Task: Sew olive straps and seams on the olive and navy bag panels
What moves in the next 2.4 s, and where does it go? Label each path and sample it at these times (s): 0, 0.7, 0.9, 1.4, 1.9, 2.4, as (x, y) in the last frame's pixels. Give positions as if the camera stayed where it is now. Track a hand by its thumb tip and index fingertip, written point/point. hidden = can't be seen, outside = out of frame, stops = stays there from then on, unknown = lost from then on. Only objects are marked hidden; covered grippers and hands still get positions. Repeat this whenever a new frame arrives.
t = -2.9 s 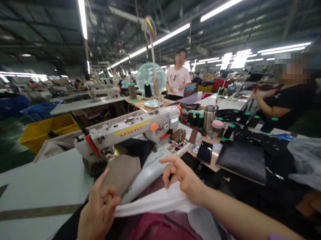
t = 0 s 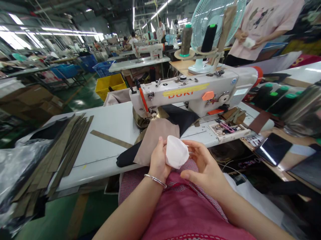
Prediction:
small white tissue piece: (176, 152) (182, 141) (180, 143) (173, 145) stops
left hand: (164, 137)/(173, 141) (186, 156)/(169, 132) (166, 145)/(160, 131) (169, 143)/(175, 138) (168, 146)/(174, 143) (169, 146)/(172, 145)
right hand: (182, 174)/(185, 144) (190, 140)/(190, 135) (192, 143)/(190, 135) (187, 146)/(177, 136) (176, 157)/(170, 157) (177, 152)/(173, 151)

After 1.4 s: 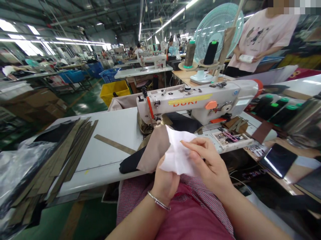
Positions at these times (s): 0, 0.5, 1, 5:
small white tissue piece: (179, 153) (179, 153) (176, 154) (166, 184)
left hand: (175, 150)/(181, 146) (174, 154)/(179, 150) (174, 154)/(177, 152) (147, 169)/(143, 174)
right hand: (193, 155)/(184, 144) (181, 165)/(175, 165) (183, 160)/(179, 159) (175, 177)/(177, 175)

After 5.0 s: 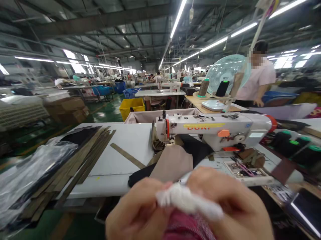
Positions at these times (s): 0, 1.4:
small white tissue piece: (187, 201) (180, 179)
left hand: (168, 184)/(164, 188) (179, 183)/(180, 183)
right hand: (197, 194)/(198, 193) (183, 178)/(185, 176)

